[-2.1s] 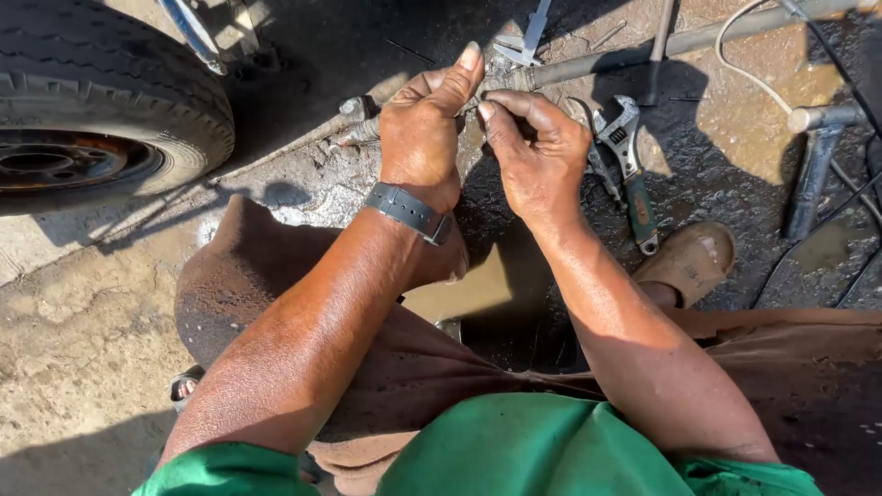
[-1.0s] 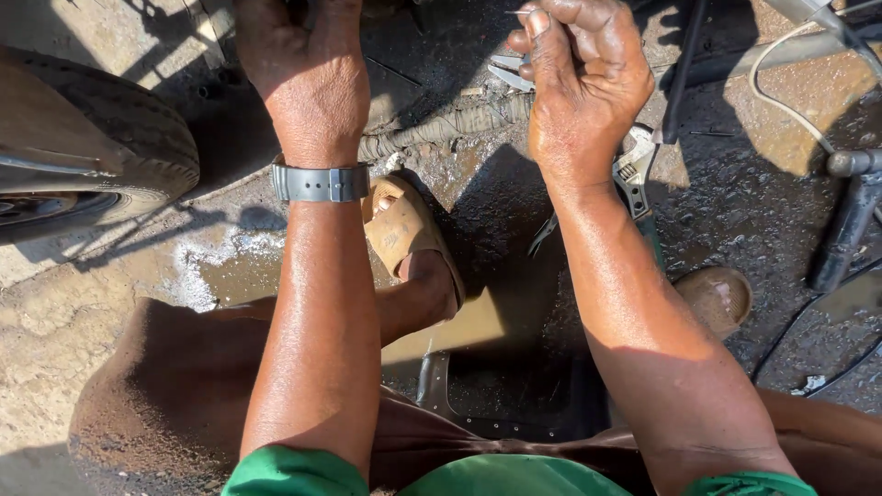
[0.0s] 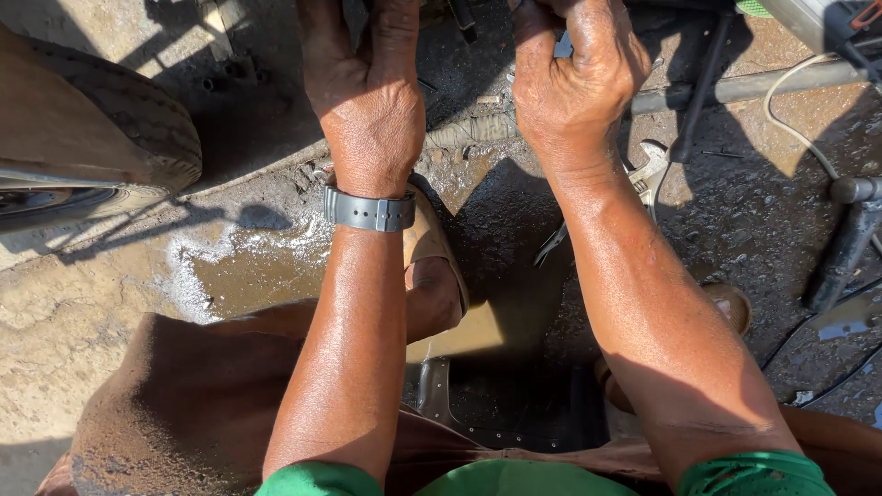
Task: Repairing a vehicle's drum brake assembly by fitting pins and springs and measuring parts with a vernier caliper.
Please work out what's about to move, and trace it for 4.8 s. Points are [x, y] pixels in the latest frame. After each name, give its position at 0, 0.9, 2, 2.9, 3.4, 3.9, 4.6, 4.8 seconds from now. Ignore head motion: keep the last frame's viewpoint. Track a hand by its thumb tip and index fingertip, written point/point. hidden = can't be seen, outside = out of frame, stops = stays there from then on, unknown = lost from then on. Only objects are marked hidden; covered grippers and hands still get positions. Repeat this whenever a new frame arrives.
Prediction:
left hand: [408, 1]/outside [512, 113]/[490, 82] [390, 22]/outside outside outside outside outside outside
right hand: [533, 1]/outside [539, 96]/[523, 96] [561, 37]/outside outside outside outside outside outside

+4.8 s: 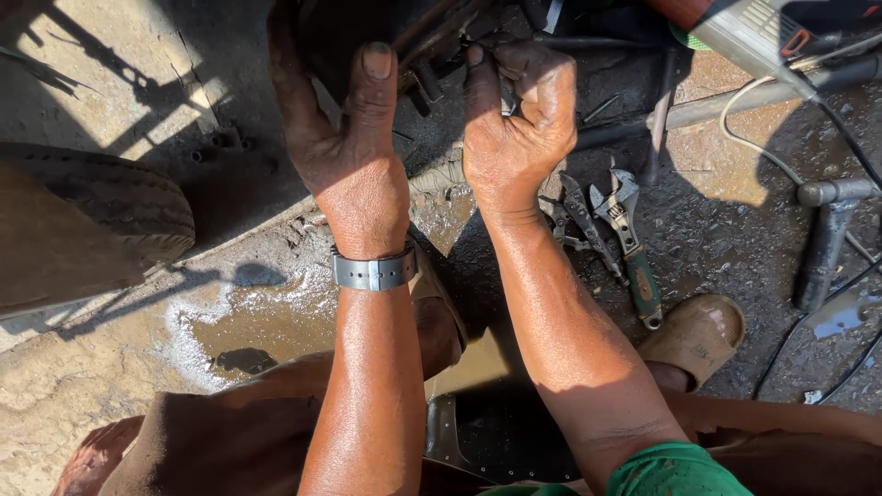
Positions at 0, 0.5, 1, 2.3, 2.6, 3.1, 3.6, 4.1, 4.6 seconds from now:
thin metal pin: hidden hidden hidden [465, 127] [444, 117] [435, 109] [438, 102] [412, 116] [400, 121]
left hand: [383, 73]/[287, 22] [370, 65]/[280, 17] [364, 74]/[281, 26] [448, 148]/[449, 151] [426, 137]/[431, 133] [416, 130]/[422, 133] [419, 126]/[431, 121] [399, 137]/[401, 136] [386, 150]/[392, 144]
right hand: [479, 61]/[500, 59] [480, 63]/[506, 57] [474, 77]/[487, 73] [472, 131]/[511, 48] [496, 97]/[512, 32] [489, 97]/[507, 37] [480, 104]/[513, 28] [484, 85]/[503, 36] [515, 33]/[481, 47]

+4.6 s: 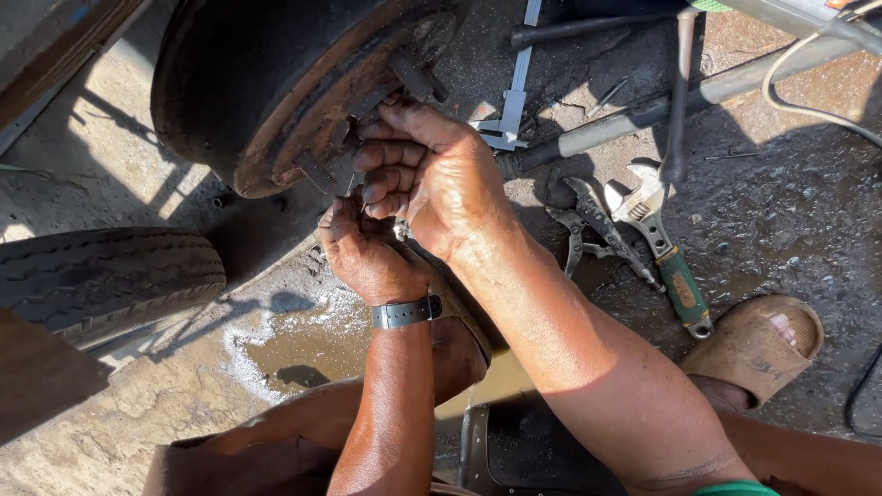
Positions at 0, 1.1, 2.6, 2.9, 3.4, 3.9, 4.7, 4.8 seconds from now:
thin metal pin: [350, 185] [343, 187] hidden hidden hidden [448, 296] [435, 288] [435, 284]
silver locking pliers: [594, 226] [594, 226] [582, 226] [535, 216] [450, 230] [438, 209] [421, 208] [424, 206]
left hand: [340, 215]/[345, 208] [336, 215]/[337, 200] [333, 339]/[328, 340] [442, 400]/[411, 395] [417, 307]/[409, 325] [432, 288]/[429, 297] [419, 287]/[422, 294] [427, 280]/[434, 268]
right hand: [406, 112]/[379, 130] [394, 115]/[376, 114] [626, 267]/[628, 241] [569, 265]/[556, 217] [477, 267]/[448, 224] [438, 257]/[428, 191] [401, 249]/[387, 202] [398, 248]/[385, 203]

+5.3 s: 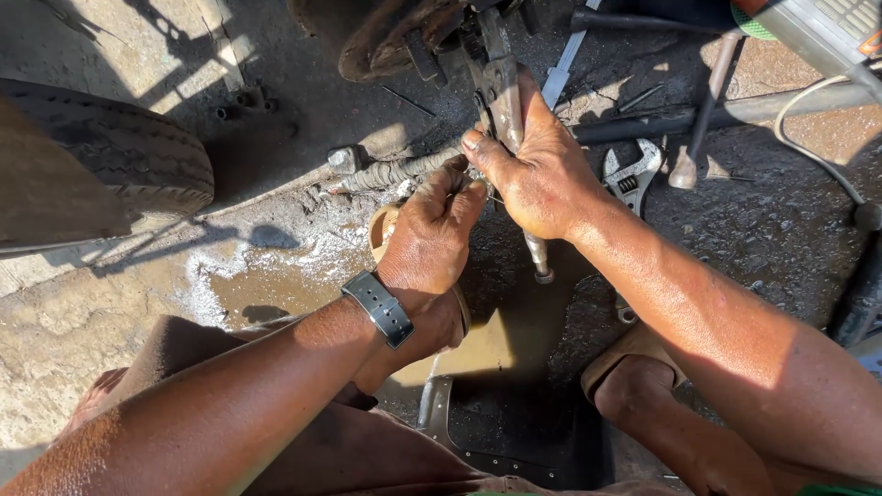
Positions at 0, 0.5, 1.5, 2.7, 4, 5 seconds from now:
thin metal pin: [488, 197] [493, 198] [479, 212] [454, 186] [442, 172] [438, 190]
silver locking pliers: [503, 113] [538, 95] [603, 53] [590, 84] [587, 105] [634, 82]
left hand: [474, 193]/[479, 177] [469, 190]/[472, 183] [454, 203]/[461, 205] [431, 179]/[440, 190] [413, 157]/[413, 185] [418, 182]/[424, 182]
right hand: [476, 145]/[482, 81] [490, 139]/[485, 108] [496, 138]/[487, 124] [497, 148]/[496, 133] [526, 115]/[478, 119] [507, 131]/[489, 117]

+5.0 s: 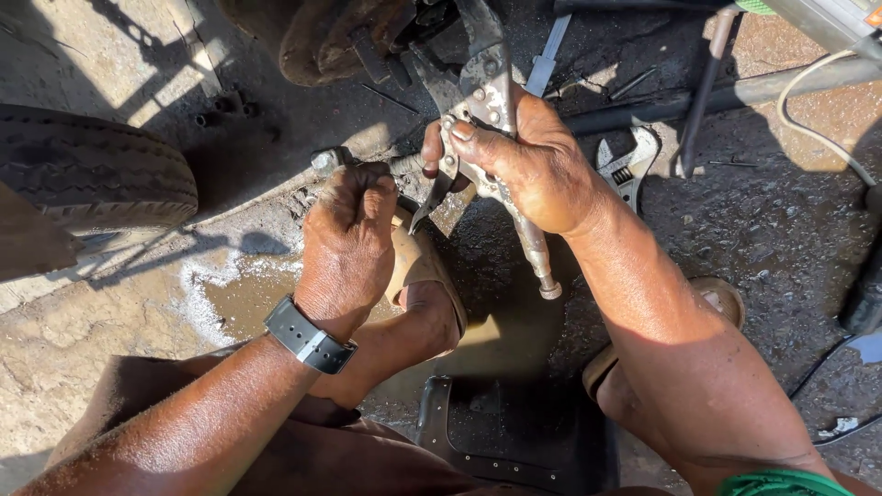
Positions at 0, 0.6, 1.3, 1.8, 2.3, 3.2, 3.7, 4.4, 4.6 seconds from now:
thin metal pin: [405, 198] [436, 214] [466, 253] [493, 304] [452, 254] [321, 97] [331, 97] [333, 56] [340, 57]
silver locking pliers: [480, 131] [475, 132] [465, 148] [590, 154] [644, 186] stops
steel vernier caliper: [549, 58] [549, 58] [549, 58] [549, 58] [549, 58] [549, 58] [549, 58] [570, 1] [534, 19]
left hand: [383, 191]/[391, 190] [414, 208]/[425, 216] [433, 237]/[440, 253] [476, 289]/[480, 292] [425, 245]/[411, 253] [261, 74]/[262, 74] [275, 75]/[274, 79] [288, 37]/[281, 60] [286, 35]/[285, 57]
right hand: [463, 137]/[444, 122] [452, 123]/[439, 109] [451, 117]/[425, 117] [572, 149]/[571, 141] [581, 138]/[592, 125] [430, 21]/outside [433, 2]/[418, 22] [542, 49]/[580, 31] [526, 53]/[527, 35]

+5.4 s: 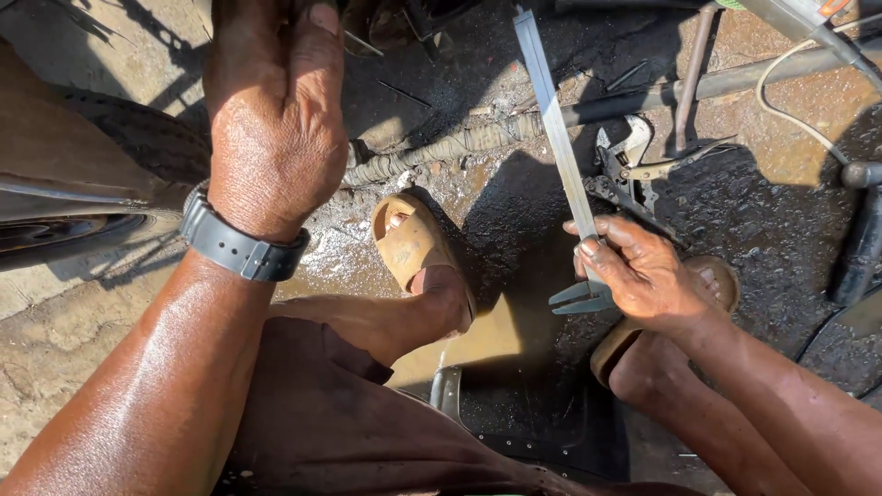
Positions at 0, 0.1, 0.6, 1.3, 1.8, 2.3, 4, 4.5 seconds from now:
thin metal pin: [362, 43] [360, 36] [371, 43] [366, 51] [361, 49] [194, 157] hidden hidden
steel vernier caliper: [562, 158] [566, 155] [554, 150] [554, 145] [558, 146] [346, 265] hidden hidden
left hand: [318, 6]/outside outside [327, 14]/[332, 2] [326, 21]/[326, 28] [312, 30]/[313, 16] [163, 156]/[208, 155] unknown
right hand: [588, 246]/[571, 227] [596, 252]/[577, 233] [592, 247]/[570, 223] [598, 245]/[574, 222] [597, 253]/[573, 229] [451, 328]/[446, 309] [472, 7]/[470, 17] outside/[476, 25]

